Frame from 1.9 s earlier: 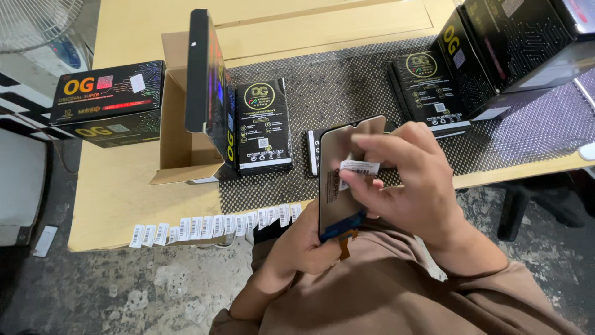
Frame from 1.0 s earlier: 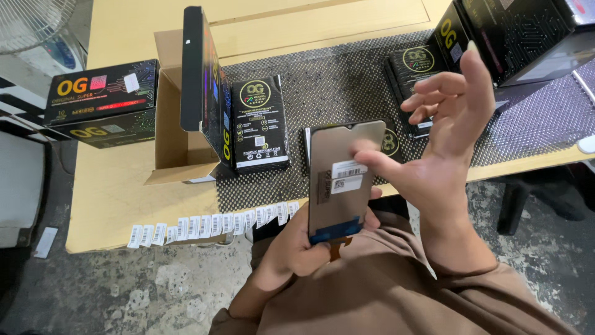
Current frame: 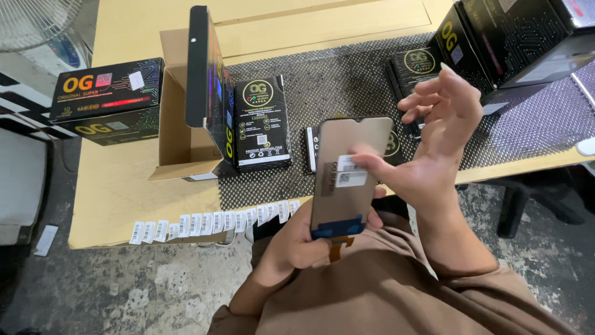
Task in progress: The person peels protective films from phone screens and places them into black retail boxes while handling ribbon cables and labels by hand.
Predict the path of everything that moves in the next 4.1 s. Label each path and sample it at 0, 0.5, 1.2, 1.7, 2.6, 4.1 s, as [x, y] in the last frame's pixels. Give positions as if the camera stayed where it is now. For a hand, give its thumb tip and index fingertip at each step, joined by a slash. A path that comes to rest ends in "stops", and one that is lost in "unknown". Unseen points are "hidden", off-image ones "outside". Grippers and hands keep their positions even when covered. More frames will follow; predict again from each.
phone screen with orange ribbon cable: [348, 177] [312, 158] [336, 163] [343, 162] [419, 158] [515, 130]
black OG packaging sleeve: [353, 145] [353, 145] [353, 145] [353, 145] [353, 145] [398, 179]
white barcode label: [351, 163] [317, 142] [341, 146] [350, 149] hidden hidden
left hand: [348, 239]/[380, 202] [328, 235]/[353, 172] [364, 237]/[368, 169] [348, 215]/[375, 185] [393, 211]/[392, 149] [399, 213]/[386, 159]
right hand: [356, 153]/[446, 77] [396, 231]/[371, 169] [476, 257]/[418, 183] [413, 250]/[397, 204] [406, 185]/[406, 153] [497, 153]/[516, 126]

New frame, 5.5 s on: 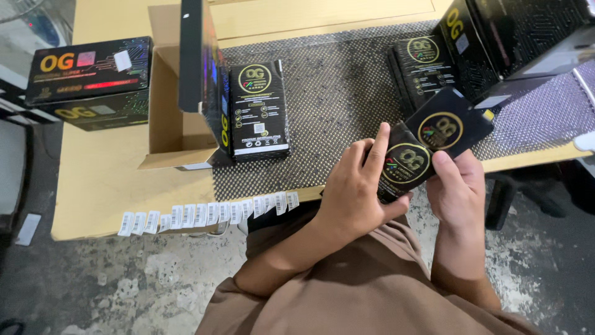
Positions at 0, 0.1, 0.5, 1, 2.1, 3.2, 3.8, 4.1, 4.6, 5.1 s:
phone screen with orange ribbon cable: [444, 128] [433, 133] hidden hidden hidden hidden hidden hidden hidden hidden
black OG packaging sleeve: [392, 167] [392, 167] [378, 154] [438, 70] [429, 75] [416, 76] [429, 71] stops
black OG packaging sleeve: [258, 107] [258, 107] [258, 107] [258, 107] [258, 107] [258, 107] [258, 107] [258, 107] [260, 106] [270, 120]
left hand: [410, 194]/[385, 125] [410, 194]/[382, 125] [399, 193]/[340, 111] [331, 165]/[292, 113] [304, 164]/[282, 131] [309, 168]/[287, 137] [308, 169]/[286, 139] [309, 171]/[287, 138] [311, 175]/[289, 140] [306, 191]/[291, 149]
right hand: [440, 152]/[433, 132] [441, 156]/[430, 141] [389, 205]/[395, 165] [456, 108]/[475, 61] [414, 106]/[456, 79] [400, 123]/[443, 79] [402, 113]/[452, 78] [401, 109]/[452, 75] [399, 106]/[449, 71] [403, 108]/[437, 75]

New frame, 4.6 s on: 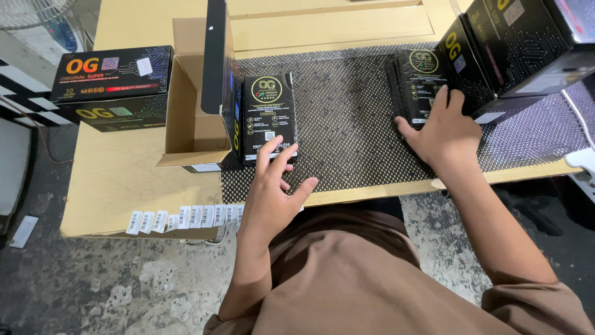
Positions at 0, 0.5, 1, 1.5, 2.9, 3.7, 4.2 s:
black OG packaging sleeve: [269, 115] [277, 128] [290, 138] [363, 179] [362, 153] [379, 103] [370, 99]
black phone screen: hidden hidden hidden hidden [479, 175] [470, 183] [462, 188]
clear protective film with OG logo: hidden hidden hidden hidden [479, 175] [470, 183] [462, 188]
left hand: [316, 181]/[296, 148] [311, 195]/[297, 156] [294, 183]/[288, 165] [347, 222]/[327, 162] [352, 196]/[320, 171] [372, 161]/[359, 126] [373, 146]/[368, 122]
right hand: [399, 120]/[445, 91] [403, 122]/[434, 93] [409, 159]/[402, 146] [414, 196]/[424, 186] [518, 186]/[511, 181] [513, 194]/[502, 195] [508, 197]/[493, 196]

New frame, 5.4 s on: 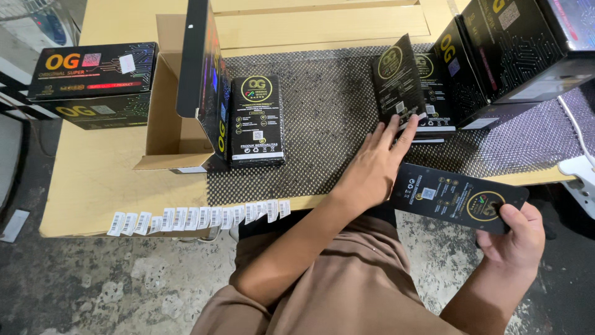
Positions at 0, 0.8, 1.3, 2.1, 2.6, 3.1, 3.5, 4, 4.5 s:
black phone screen: [457, 198] [413, 188] [342, 168] [352, 179] [325, 161] [315, 128] [308, 122] [305, 128] [300, 132]
clear protective film with OG logo: [457, 198] [413, 188] [342, 168] [349, 190] [336, 233] [324, 247] [308, 230] [292, 244] [303, 248]
left hand: [372, 169]/[413, 117] [370, 229]/[367, 231] [342, 223]/[340, 216] [346, 233]/[350, 226] [337, 230]/[337, 219] [323, 201]/[335, 195] [323, 194]/[342, 189] [309, 206]/[299, 190] [318, 192]/[318, 197]
right hand: [508, 207]/[493, 204] [457, 170]/[455, 191] [384, 113]/[371, 104] [359, 190]/[386, 205] [360, 267]/[359, 263] [346, 295]/[349, 297] [315, 287]/[289, 291] [279, 316]/[260, 313] [320, 315]/[300, 329]

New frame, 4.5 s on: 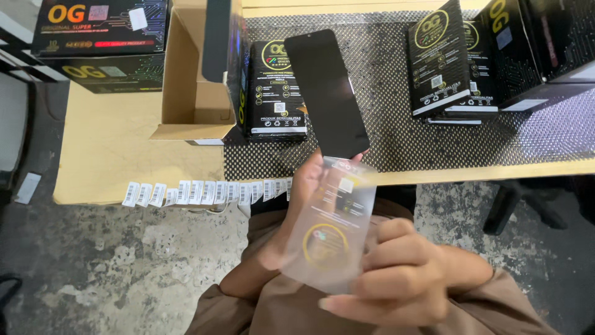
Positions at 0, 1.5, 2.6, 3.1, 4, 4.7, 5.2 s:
black phone screen: [327, 97] [390, 126] [391, 131] [387, 128] [385, 124] [398, 130] [401, 126]
clear protective film with OG logo: [332, 223] [432, 186] [419, 184] [442, 221] [385, 124] [402, 130] [401, 126]
left hand: [343, 165]/[342, 170] [369, 196]/[376, 176] [368, 197]/[365, 191] [363, 196]/[357, 193] [363, 194]/[367, 176] [367, 191]/[372, 183] [375, 194]/[364, 180]
right hand: [351, 294]/[326, 307] [529, 187]/[527, 181] [518, 200]/[516, 191] [539, 210]/[539, 219] [400, 209]/[395, 175] [450, 149]/[437, 117] [402, 162]/[385, 147]

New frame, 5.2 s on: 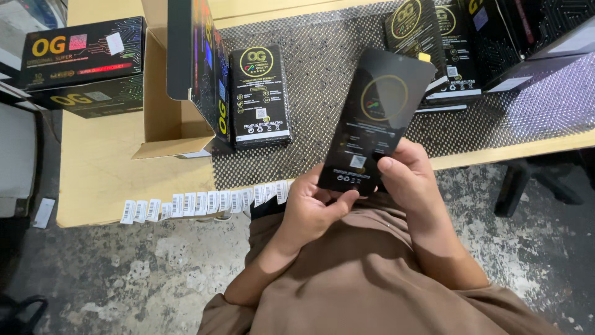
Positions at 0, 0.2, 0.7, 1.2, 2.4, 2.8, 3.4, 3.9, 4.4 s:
black phone screen: [377, 123] [378, 126] [359, 138] [359, 145] [325, 125] [303, 125] [309, 129] [312, 125] [326, 127]
clear protective film with OG logo: [377, 123] [378, 126] [359, 138] [359, 145] [325, 125] [303, 125] [309, 129] [312, 125] [326, 127]
left hand: [358, 192]/[347, 179] [358, 194]/[348, 174] [353, 180]/[339, 146] [334, 171]/[345, 153] [330, 171]/[322, 136] [324, 163]/[309, 140] [338, 159]/[316, 135] [340, 157]/[321, 139] [344, 165]/[328, 140]
right hand: [381, 158]/[364, 145] [377, 160]/[367, 148] [358, 170]/[355, 173] [362, 177]/[358, 178] [367, 160]/[350, 147] [351, 172]/[345, 144] [370, 151]/[360, 140] [370, 147]/[363, 120] [400, 151]/[365, 129]

